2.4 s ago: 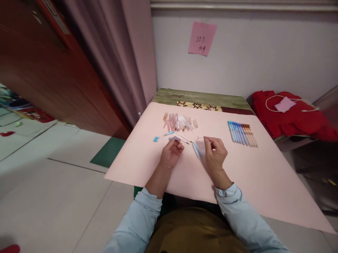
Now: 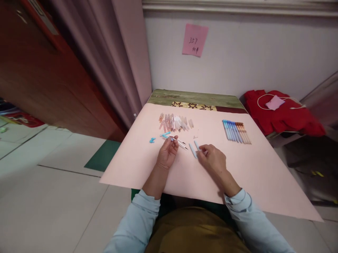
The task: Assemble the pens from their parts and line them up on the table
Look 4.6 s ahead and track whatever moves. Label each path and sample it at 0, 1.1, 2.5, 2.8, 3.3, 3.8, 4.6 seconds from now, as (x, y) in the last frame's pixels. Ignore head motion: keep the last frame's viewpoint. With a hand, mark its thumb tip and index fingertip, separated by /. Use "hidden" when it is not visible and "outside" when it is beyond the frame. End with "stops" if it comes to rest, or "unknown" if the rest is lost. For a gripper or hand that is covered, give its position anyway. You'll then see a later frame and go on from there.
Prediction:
light blue pen barrel: (197, 147) (195, 155) (192, 152) (198, 145) (194, 152) (195, 151) (197, 151)
blue pen top section with refill: (166, 137) (166, 136) (172, 137) (172, 138) (173, 141) (175, 141) (178, 142)
left hand: (170, 139)/(172, 138) (168, 138)/(170, 138) (176, 141)/(179, 140) (176, 141)/(178, 140) (179, 142)/(179, 141) (181, 143)/(182, 143) (187, 147)/(186, 145)
right hand: (200, 151)/(201, 150) (199, 156)/(197, 157) (195, 155)/(194, 153) (199, 151)/(199, 149) (196, 155)/(196, 154) stops

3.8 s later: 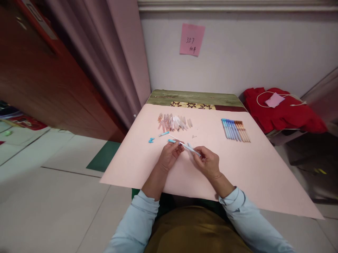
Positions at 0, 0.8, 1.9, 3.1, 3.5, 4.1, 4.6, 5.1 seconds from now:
left hand: (179, 143)/(180, 142) (185, 146)/(184, 144) (183, 145)/(183, 144) (185, 146)/(184, 145) (184, 146)/(185, 146) (185, 147)/(185, 146) stops

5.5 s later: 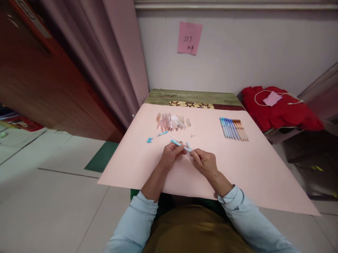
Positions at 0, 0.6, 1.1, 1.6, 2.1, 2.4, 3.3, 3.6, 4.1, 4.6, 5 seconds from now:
blue pen top section with refill: (176, 142) (176, 143) (179, 142) (183, 138) (182, 138) (177, 143) (176, 148) stops
small blue pen end cap: (151, 139) (151, 139) (151, 139) (150, 140) (149, 141) (169, 143) (171, 146) stops
left hand: (184, 147)/(185, 146) (184, 147)/(185, 147) (185, 147)/(185, 146) (159, 141)/(157, 140) (150, 142)/(148, 141) (172, 143)/(167, 141) (169, 143)/(169, 140) (169, 143)/(169, 140) (173, 144)/(172, 141) (171, 142)/(168, 142) (171, 143)/(169, 143)

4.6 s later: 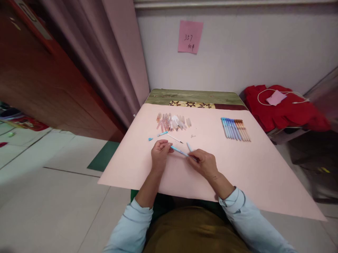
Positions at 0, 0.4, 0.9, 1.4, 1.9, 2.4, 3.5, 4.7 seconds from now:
light blue pen barrel: (187, 156) (186, 156) (187, 155) (186, 155) (186, 155) (187, 155) (186, 154) (222, 125)
blue pen top section with refill: (176, 150) (176, 150) (177, 150) (175, 149) (176, 149) (176, 149) (176, 148) (220, 117)
small blue pen end cap: (171, 147) (172, 148) (172, 148) (170, 147) (170, 146) (171, 146) (170, 144) (219, 114)
right hand: (190, 157)/(189, 157) (189, 158)/(189, 156) (190, 157)/(190, 156) (189, 157)/(190, 156) (189, 157)/(190, 156) (189, 157)/(190, 156) (190, 156)/(191, 156) (225, 128)/(225, 130)

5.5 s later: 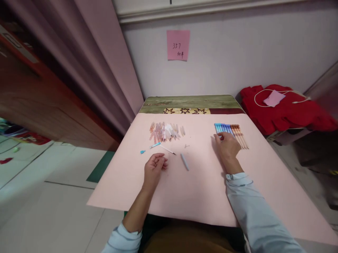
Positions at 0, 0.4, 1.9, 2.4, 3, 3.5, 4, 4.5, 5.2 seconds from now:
left hand: (164, 158)/(164, 156) (156, 157)/(154, 156) (170, 153)/(170, 156) (170, 152)/(172, 154) (182, 147)/(183, 148) (186, 146)/(187, 146) stops
right hand: (217, 135)/(219, 136) (186, 153)/(186, 155) (194, 145)/(193, 148) (189, 148)/(189, 149) (192, 145)/(191, 147) stops

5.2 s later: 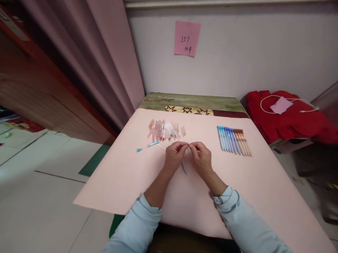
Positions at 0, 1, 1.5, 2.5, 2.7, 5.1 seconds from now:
left hand: (187, 146)/(188, 146) (188, 146)/(189, 146) (189, 147)/(186, 147) (186, 145)/(185, 144) (181, 142)/(182, 140) (148, 147)/(151, 147)

